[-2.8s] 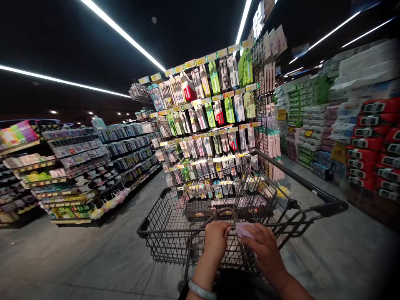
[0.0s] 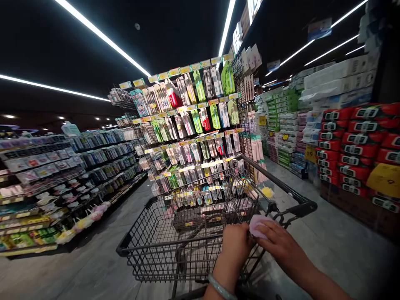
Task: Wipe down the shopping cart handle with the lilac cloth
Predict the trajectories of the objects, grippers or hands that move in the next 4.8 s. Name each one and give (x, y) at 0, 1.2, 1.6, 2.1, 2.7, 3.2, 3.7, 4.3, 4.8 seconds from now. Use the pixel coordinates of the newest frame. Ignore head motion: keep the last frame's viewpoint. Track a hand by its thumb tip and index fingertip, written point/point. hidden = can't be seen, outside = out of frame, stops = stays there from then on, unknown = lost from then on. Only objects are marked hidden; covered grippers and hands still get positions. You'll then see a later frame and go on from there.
lilac cloth: (258, 226) (250, 234) (274, 226) (270, 242) (237, 244) (227, 236) (245, 237) (232, 238) (243, 241)
black wire shopping cart: (206, 225) (200, 224) (198, 226) (201, 230) (204, 229) (203, 226) (212, 224) (223, 222) (233, 223)
left hand: (252, 238)/(248, 232) (244, 239)/(239, 229) (260, 244)/(249, 243) (257, 245)/(248, 245) (227, 243)/(227, 230) (214, 236)/(219, 233) (207, 238)/(205, 245) (198, 240)/(196, 246) (212, 241)/(209, 249)
right hand: (260, 241)/(253, 238) (269, 247)/(257, 244) (287, 229)/(274, 221) (272, 238)/(259, 231) (246, 263)/(238, 261) (232, 241)/(224, 236) (241, 229)/(239, 224) (232, 227)/(234, 227) (241, 233)/(241, 227)

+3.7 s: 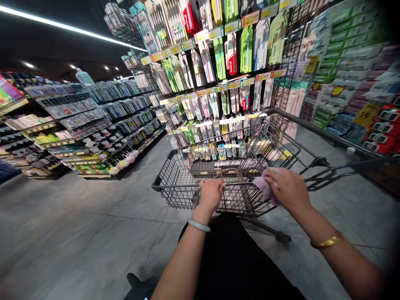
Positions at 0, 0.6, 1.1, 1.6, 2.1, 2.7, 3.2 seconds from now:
lilac cloth: (265, 187) (250, 186) (261, 189) (239, 192) (216, 191) (221, 196) (209, 200)
black wire shopping cart: (230, 173) (241, 173) (253, 174) (256, 175) (250, 177) (244, 179) (235, 182)
left hand: (224, 183)/(222, 188) (216, 184)/(213, 188) (230, 186)/(225, 191) (214, 185)/(212, 187) (205, 189)/(206, 191) (196, 193)/(200, 189) (195, 204)/(194, 190)
right hand: (262, 180)/(259, 176) (252, 177)/(253, 178) (261, 183)/(261, 178) (239, 185)/(242, 183) (218, 192)/(222, 189) (215, 185)/(219, 186) (203, 189)/(207, 189)

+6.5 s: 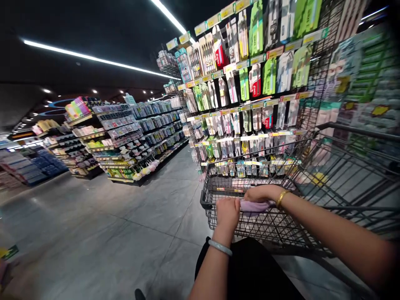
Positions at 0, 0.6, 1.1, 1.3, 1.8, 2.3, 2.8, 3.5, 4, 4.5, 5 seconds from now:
lilac cloth: (258, 206) (264, 207) (255, 198) (239, 198) (284, 203) (274, 199) (264, 205) (282, 205) (277, 203) (280, 200) (293, 198)
black wire shopping cart: (272, 192) (277, 192) (278, 193) (276, 192) (269, 195) (261, 192) stops
left hand: (238, 199)/(237, 205) (238, 198)/(237, 206) (236, 197)/(235, 204) (233, 196)/(232, 203) (225, 197)/(225, 201) (249, 200)/(246, 204) (242, 201)/(241, 204) (260, 205)/(258, 197) (259, 206)/(259, 203) stops

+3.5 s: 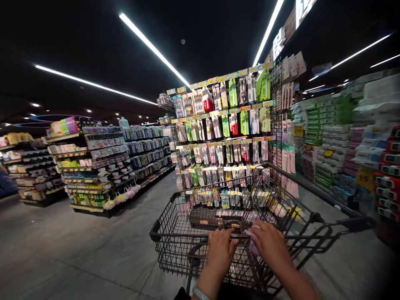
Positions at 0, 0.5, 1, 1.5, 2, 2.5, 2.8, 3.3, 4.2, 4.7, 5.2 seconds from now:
lilac cloth: (252, 238) (248, 236) (250, 232) (261, 230) (243, 234) (243, 230) (256, 228) (255, 228) (253, 232) (251, 229) (249, 227)
black wire shopping cart: (236, 225) (235, 225) (235, 226) (234, 224) (235, 222) (235, 220) (234, 222) (230, 222) (228, 221) (227, 219) (222, 219)
left hand: (234, 239)/(233, 229) (233, 239)/(233, 237) (233, 239)/(232, 238) (230, 239)/(232, 236) (242, 239)/(236, 223) (238, 236)/(239, 239) (235, 232)/(236, 238) (231, 230)/(231, 230) (245, 242)/(236, 220) (243, 239)/(233, 217) (231, 231)/(225, 214)
right hand: (253, 234)/(246, 228) (250, 237)/(242, 232) (250, 237)/(245, 232) (268, 240)/(261, 233) (257, 245)/(244, 234) (254, 243)/(244, 231) (263, 242)/(254, 228) (265, 241)/(255, 228) (263, 247)/(251, 233) (264, 247)/(250, 233) (262, 246)/(246, 232)

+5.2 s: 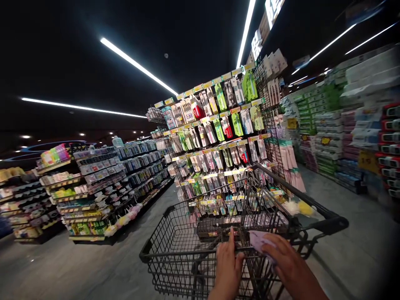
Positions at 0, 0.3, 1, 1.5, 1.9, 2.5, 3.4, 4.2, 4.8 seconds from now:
lilac cloth: (259, 242) (244, 242) (250, 244) (245, 243) (242, 244) (245, 247) (260, 243) (256, 251) (257, 248)
black wire shopping cart: (229, 236) (227, 236) (229, 238) (235, 236) (236, 235) (238, 236) stops
left hand: (241, 249)/(231, 229) (240, 246)/(237, 230) (251, 262)/(236, 234) (252, 265)/(242, 249) (254, 271)/(244, 251) (257, 277)/(245, 251) (259, 281)/(245, 253) (257, 283)/(243, 253) (256, 274)/(243, 254)
right hand: (278, 264)/(257, 249) (258, 259)/(243, 248) (270, 259)/(254, 248) (264, 258)/(248, 247) (258, 257)/(243, 244) (259, 260)/(244, 247) (275, 258)/(261, 243) (265, 254)/(255, 249) (260, 247)/(256, 242)

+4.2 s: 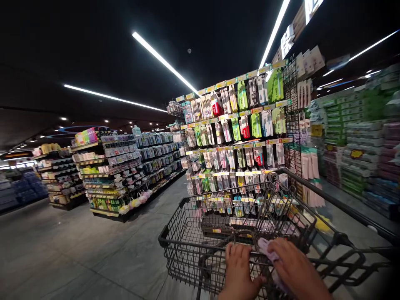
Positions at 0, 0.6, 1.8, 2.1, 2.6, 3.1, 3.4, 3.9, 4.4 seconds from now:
lilac cloth: (267, 251) (269, 248) (261, 246) (289, 247) (289, 248) (293, 266) (289, 267) (318, 259) (338, 255)
left hand: (266, 281)/(253, 250) (266, 272)/(253, 251) (257, 254)/(255, 250) (261, 256)/(255, 251) (262, 256)/(256, 250) (263, 255)/(257, 248) (264, 257)/(261, 240) (297, 256)/(291, 248) (298, 260)/(287, 255)
right hand: (277, 256)/(267, 249) (273, 248)/(269, 242) (273, 262)/(263, 256) (293, 258)/(285, 244) (295, 262)/(284, 248) (298, 277)/(289, 270) (296, 278)/(289, 277) (326, 273)/(314, 263) (342, 273)/(331, 265)

